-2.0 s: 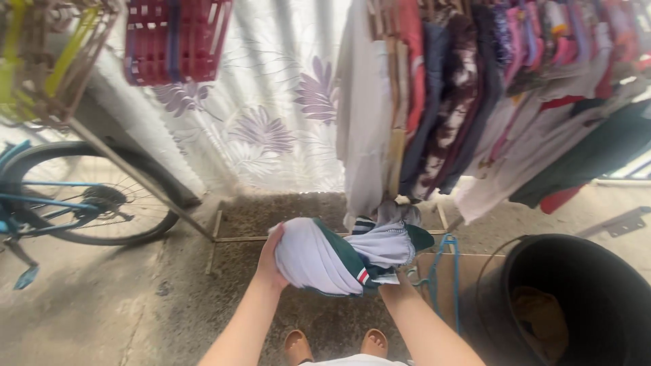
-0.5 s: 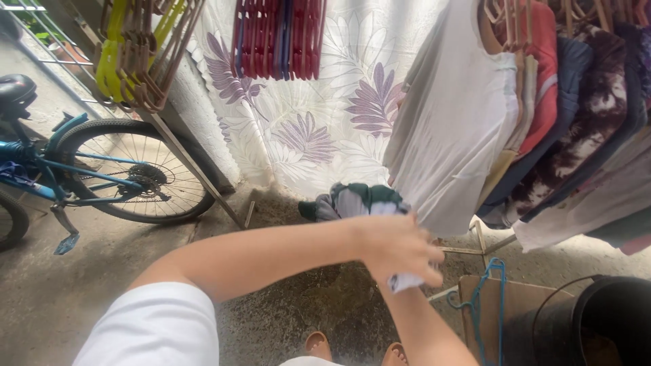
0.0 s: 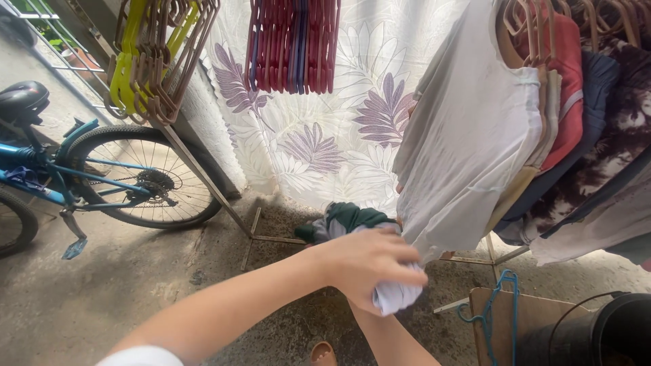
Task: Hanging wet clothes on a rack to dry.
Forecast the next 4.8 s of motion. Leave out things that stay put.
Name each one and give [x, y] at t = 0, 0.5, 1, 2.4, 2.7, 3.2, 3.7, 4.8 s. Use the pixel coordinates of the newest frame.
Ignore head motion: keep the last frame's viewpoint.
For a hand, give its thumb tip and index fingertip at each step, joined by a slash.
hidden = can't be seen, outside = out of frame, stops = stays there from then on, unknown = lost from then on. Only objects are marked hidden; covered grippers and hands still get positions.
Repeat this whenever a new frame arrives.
green and white jacket: [358, 226] [352, 179] [346, 194] [355, 208] [305, 230] [212, 210] [226, 207] [291, 242]
yellow plastic hanger: hidden hidden hidden hidden hidden hidden [191, 55] [268, 142]
left hand: [382, 314]/[420, 295] [298, 166]/[316, 164] [358, 157]/[357, 168] [343, 205]/[329, 174] [290, 217]/[269, 187] [211, 197]/[187, 176] [221, 187]/[198, 172] [293, 211]/[272, 189]
right hand: [398, 193]/[374, 187] [371, 170]/[389, 150] [307, 241]/[307, 238] [377, 177]/[363, 188] [321, 189]/[344, 196] outside/[145, 0] [170, 19]/[177, 17] [256, 129]/[269, 126]

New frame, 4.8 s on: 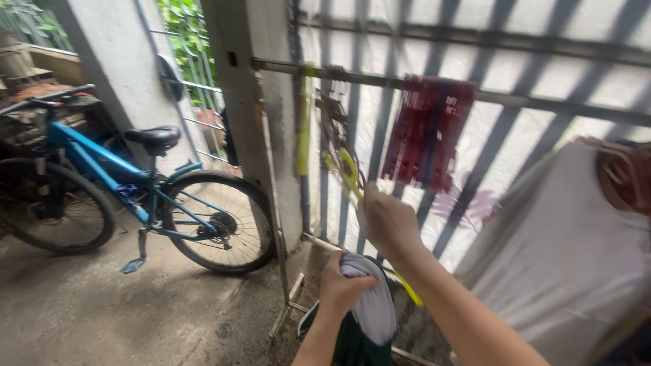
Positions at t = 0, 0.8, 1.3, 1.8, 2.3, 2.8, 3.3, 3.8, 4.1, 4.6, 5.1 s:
green and white jacket: [366, 310] [426, 311] [416, 312] [432, 310] [416, 305] [426, 316] [423, 283] [453, 273] [431, 285] [405, 336] [391, 338]
yellow plastic hanger: [368, 216] [460, 350] [490, 314] [483, 309] outside [498, 330] [463, 252] [493, 244] [520, 235] [476, 258] [476, 278]
left hand: [375, 281]/[353, 255] [440, 297]/[426, 258] [386, 259]/[359, 250] [412, 266]/[390, 244] [388, 254]/[392, 243] [365, 261]/[361, 260] [391, 266]/[403, 278] [463, 292]/[438, 256] [393, 256]/[400, 238] [422, 225]/[428, 226] [415, 244]/[412, 246]
right hand: [361, 203]/[371, 203] [451, 313]/[439, 327] [474, 299]/[469, 298] [458, 300]/[463, 307] [450, 296]/[423, 308] [485, 308]/[476, 317] [451, 215]/[449, 208] [484, 214]/[478, 219] [504, 220]/[503, 219] [468, 259]/[466, 270] [491, 304]/[458, 312]

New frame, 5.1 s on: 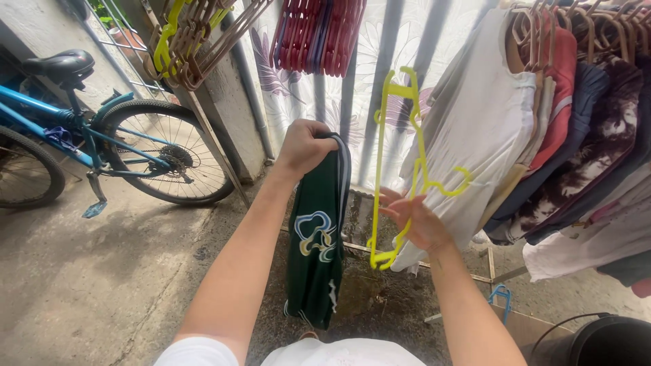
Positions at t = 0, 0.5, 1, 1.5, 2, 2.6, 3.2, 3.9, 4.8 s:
green and white jacket: [317, 232] [324, 205] [342, 223] [366, 236] [354, 228] [314, 221] [308, 221] [333, 207] [336, 220]
yellow plastic hanger: [404, 173] [362, 175] [374, 196] [418, 210] [406, 205] [387, 181] [315, 177] [341, 157] [332, 173]
left hand: [338, 142]/[337, 145] [316, 125]/[320, 125] [299, 148]/[302, 142] [352, 217]/[339, 205] [382, 186]/[365, 184] [368, 151]/[355, 141] [288, 173]/[289, 154] [320, 160]/[320, 148] [313, 171]/[305, 161]
right hand: [416, 194]/[387, 206] [357, 202]/[352, 215] [392, 191]/[426, 208] [409, 194]/[434, 212] [401, 193]/[422, 215] [333, 229]/[350, 213] [406, 181]/[401, 181] [402, 160]/[397, 150] [442, 182]/[440, 176]

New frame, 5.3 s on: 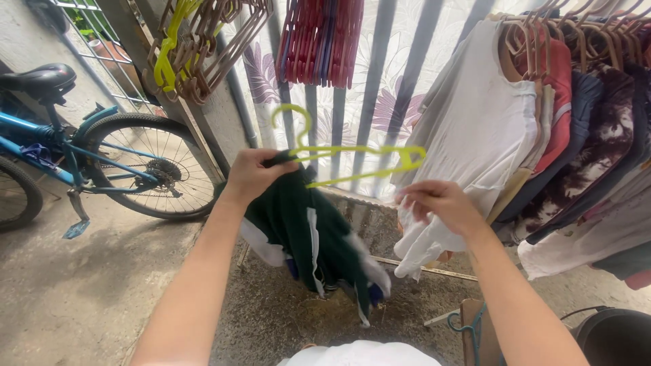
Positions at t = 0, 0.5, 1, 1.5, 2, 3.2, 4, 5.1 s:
green and white jacket: [305, 232] [286, 235] [284, 232] [324, 235] [321, 225] [368, 227] [438, 178] [423, 140]
yellow plastic hanger: [310, 163] [350, 190] [309, 169] [322, 198] [327, 172] [384, 155] [461, 112] [458, 54]
bunch of red and purple hangers: [320, 39] [320, 39] [320, 39] [320, 39] [320, 39] [320, 39] [320, 39] [267, 30]
left hand: [299, 166]/[294, 161] [342, 189]/[327, 175] [293, 167]/[284, 153] [303, 199]/[292, 186] [307, 174]/[297, 166] [323, 150]/[317, 141] [376, 113]/[362, 99] [330, 1]/outside
right hand: [413, 200]/[402, 195] [311, 222]/[310, 211] [337, 233]/[356, 213] [421, 176]/[415, 177] [390, 176]/[389, 155] [430, 161]/[435, 153] [502, 125]/[515, 126] [452, 91]/[476, 84]

